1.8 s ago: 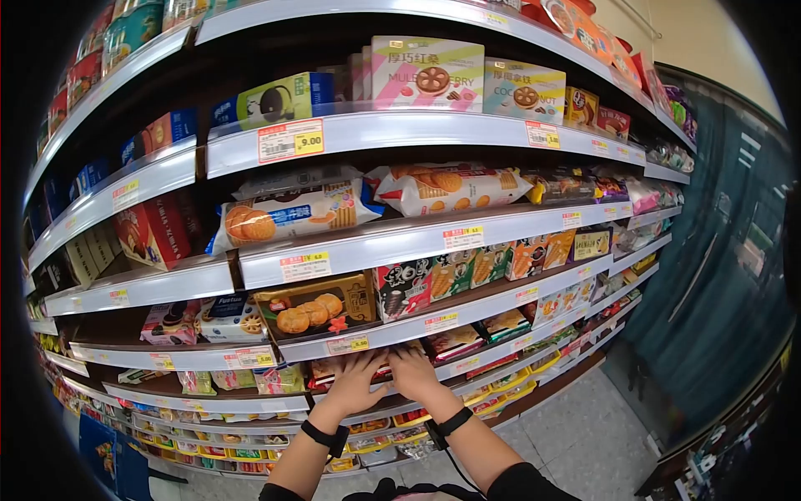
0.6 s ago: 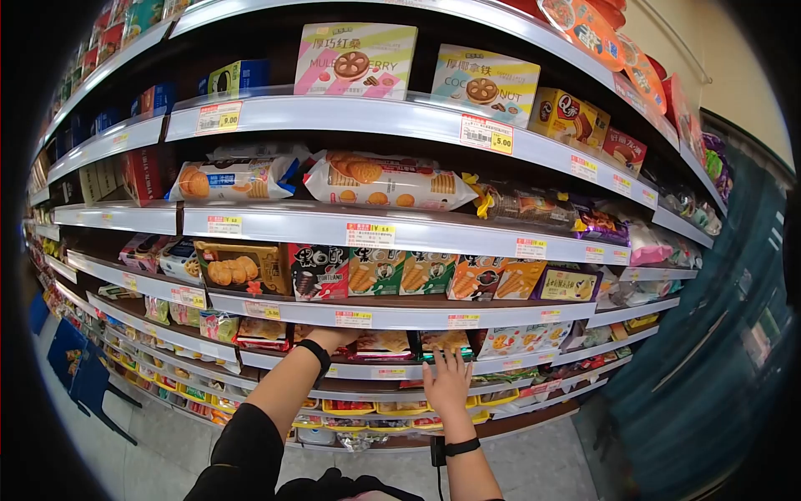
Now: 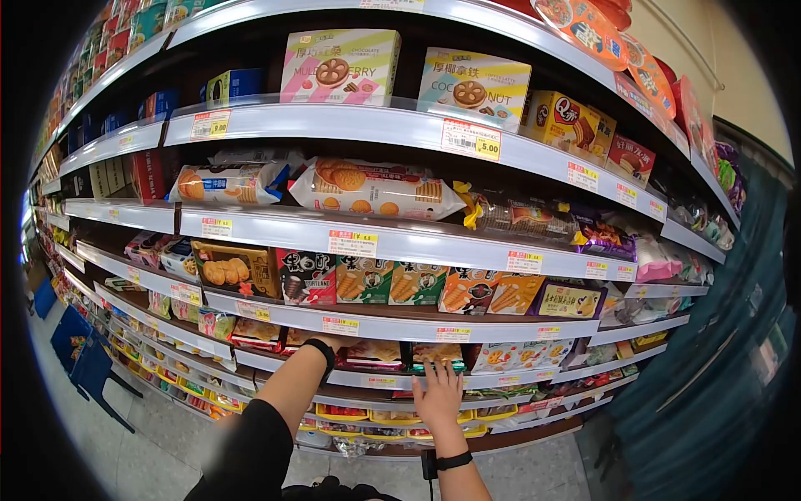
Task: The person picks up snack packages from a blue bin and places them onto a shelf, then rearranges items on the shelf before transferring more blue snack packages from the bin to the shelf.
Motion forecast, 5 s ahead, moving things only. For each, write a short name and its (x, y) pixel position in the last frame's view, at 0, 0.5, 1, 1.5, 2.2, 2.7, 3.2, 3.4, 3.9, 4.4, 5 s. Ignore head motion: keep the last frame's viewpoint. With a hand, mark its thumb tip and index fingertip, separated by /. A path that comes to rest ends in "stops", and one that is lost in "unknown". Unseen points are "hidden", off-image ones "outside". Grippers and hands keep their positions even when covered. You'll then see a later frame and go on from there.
left hand: (363, 327)/(361, 319) (343, 352)/(332, 328) (298, 348)/(281, 327) (287, 359)/(281, 334) (263, 359)/(260, 330) (240, 439)/(247, 420) (193, 480)/(207, 476) (168, 458)/(181, 455) (124, 414)/(133, 412) (108, 369)/(113, 367) (103, 281)/(102, 264)
right hand: (415, 380)/(428, 363) (416, 380)/(427, 363) (416, 378)/(427, 362) (410, 376)/(422, 362) (325, 439)/(330, 428) outside outside (205, 495)/(211, 493) (131, 418)/(137, 416) (133, 423)/(137, 419) (112, 363)/(118, 361)

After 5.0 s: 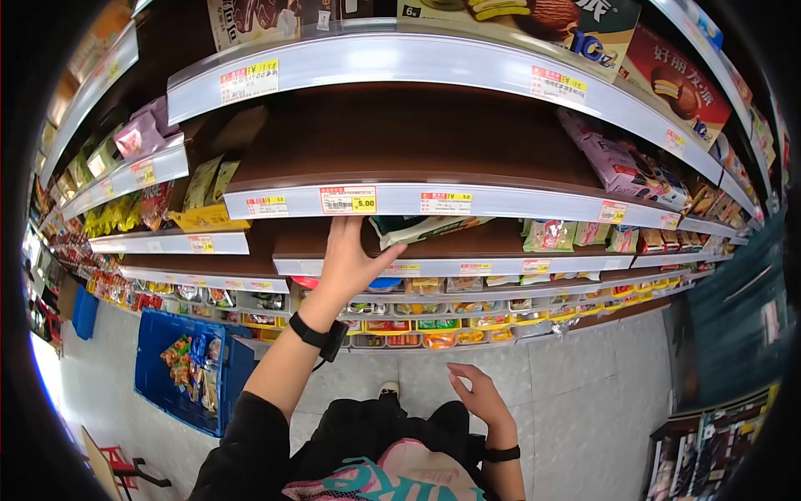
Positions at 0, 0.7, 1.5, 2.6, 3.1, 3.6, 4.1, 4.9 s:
green and cream biscuit pack: (429, 229) (423, 238) (403, 326) (408, 356) (473, 353) (553, 375) (604, 371) (661, 324)
red and cream biscuit pack: (423, 224) (423, 224) (423, 224) (423, 224) (423, 224) (440, 219) (538, 338) (633, 277)
left hand: (394, 245)/(376, 208) (391, 255)/(381, 215) (366, 343)/(366, 306) (373, 369)/(378, 331) (426, 310)/(432, 270) (422, 235)/(403, 202) (508, 351)/(514, 330) (620, 285)/(613, 269)
right hand: (454, 379)/(454, 366) (431, 362)/(431, 349) (448, 322)/(436, 325) (447, 357)/(442, 358) (507, 362)/(505, 355) (586, 381)/(581, 377) (630, 373)/(624, 371) (677, 327)/(674, 329)

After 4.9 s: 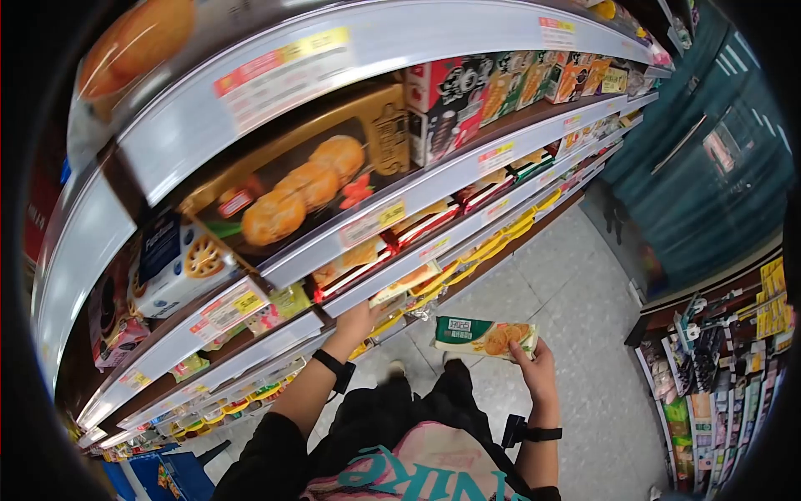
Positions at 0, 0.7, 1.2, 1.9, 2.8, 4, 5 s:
green and cream biscuit pack: (486, 337) (477, 240) (452, 255) (452, 255) (449, 258) (447, 251) (447, 251)
red and cream biscuit pack: (403, 284) (382, 290) (388, 287) (390, 288) (389, 287) (372, 293) (372, 293)
left hand: (382, 307)/(367, 286) (365, 309)/(346, 293) (395, 319)/(368, 287) (395, 320)/(368, 287) (394, 321)/(371, 284) (355, 420)/(353, 403) (271, 497)/(269, 480)
right hand: (514, 343)/(516, 339) (501, 235)/(495, 231) (473, 228)/(472, 226) (481, 249)/(472, 233) (482, 260)/(473, 233) (449, 413)/(447, 403) (311, 500)/(313, 488)

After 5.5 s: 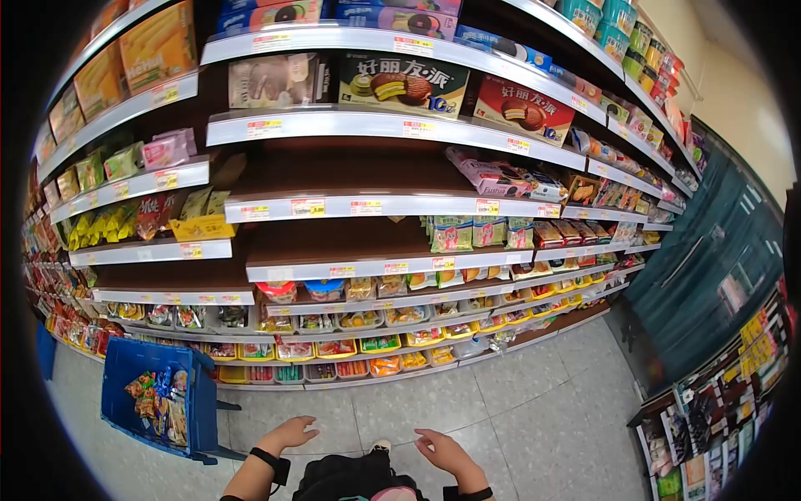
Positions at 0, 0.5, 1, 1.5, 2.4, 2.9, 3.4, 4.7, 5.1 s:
left hand: (320, 434)/(315, 420) (298, 470)/(299, 454) (214, 452)/(216, 439) (183, 432)/(185, 422) (193, 447)/(195, 437) (165, 435)/(171, 428) (148, 416)/(151, 415) (185, 437)/(187, 433) (175, 425)/(173, 424)
right hand: (416, 445)/(416, 434) outside/(404, 500) (297, 465)/(302, 455) (238, 432)/(242, 423) (222, 423)/(226, 418) (184, 433)/(192, 428) (178, 440)/(196, 434) (171, 440)/(187, 427) (174, 438)/(190, 429)

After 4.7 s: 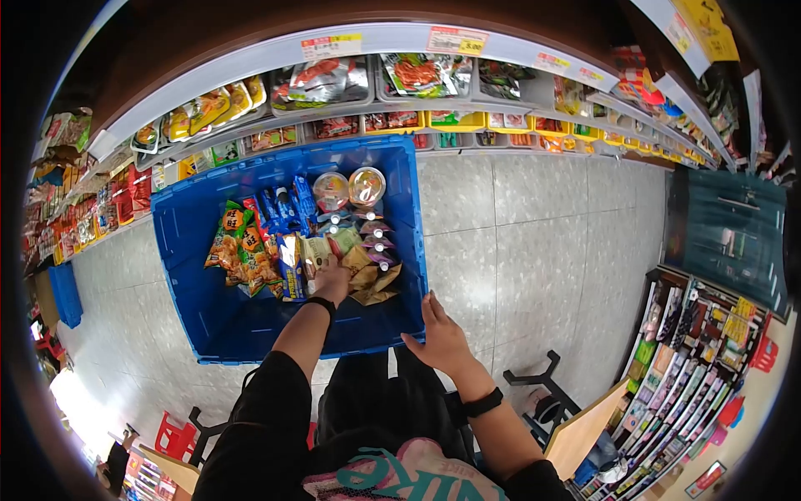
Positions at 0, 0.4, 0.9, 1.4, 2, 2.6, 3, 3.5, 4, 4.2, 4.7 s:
bunch of tan snack packets: (359, 266) (348, 266) (383, 324) (444, 357) (457, 351) (456, 352) (476, 340) (571, 328) (644, 322) (650, 321) (677, 266)
tan snack packet: (379, 287) (379, 287) (379, 287) (379, 287) (379, 287) (379, 287) (373, 293) (455, 309) (645, 287) (664, 275) (714, 183)
left hand: (348, 289)/(346, 279) (333, 280)/(328, 279) (350, 342)/(341, 338) (408, 350)/(410, 338) (367, 293)/(370, 288) (353, 279)/(357, 270) (352, 293)/(349, 287) (420, 332)/(410, 330) (631, 294)/(628, 289) (656, 274)/(655, 269) (710, 176)/(708, 172)
right hand: (406, 336)/(429, 295) (408, 331)/(429, 295) (409, 351)/(423, 286) (452, 373)/(444, 337) (462, 363)/(459, 339) (460, 364)/(457, 338) (480, 353)/(476, 327) (573, 344)/(565, 310) (647, 331)/(646, 315) (654, 329)/(651, 316) (681, 272)/(677, 265)

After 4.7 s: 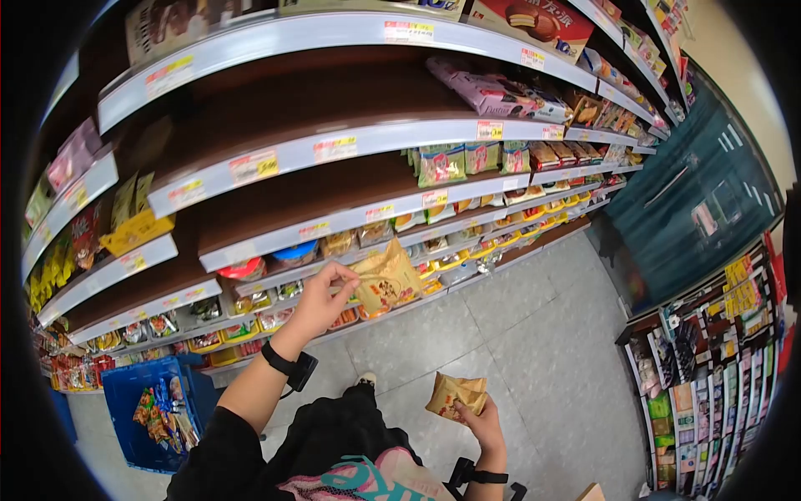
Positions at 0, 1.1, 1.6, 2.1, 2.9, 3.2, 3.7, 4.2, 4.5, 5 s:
bunch of tan snack packets: (456, 397) (479, 275) (475, 269) (469, 270) (479, 269) (481, 271) (485, 273) stops
tan snack packet: (387, 281) (398, 172) (401, 179) (393, 179) (393, 179) (393, 179) (395, 175) (384, 170) stops
left hand: (355, 284)/(351, 280) (388, 181)/(373, 162) (402, 163)/(388, 154) (369, 155)/(363, 149) (364, 165)/(356, 156) (370, 165)/(358, 155) (395, 183)/(377, 165) (378, 172)/(366, 157) (375, 178)/(371, 168) (385, 178)/(368, 159)
right hand: (456, 405)/(464, 394) (485, 281)/(480, 271) (480, 274)/(474, 264) (474, 273)/(469, 264) (485, 273)/(481, 265) (487, 276)/(483, 268) (491, 276)/(487, 268) (494, 280)/(490, 271) (497, 281)/(493, 274) (493, 279)/(488, 269)

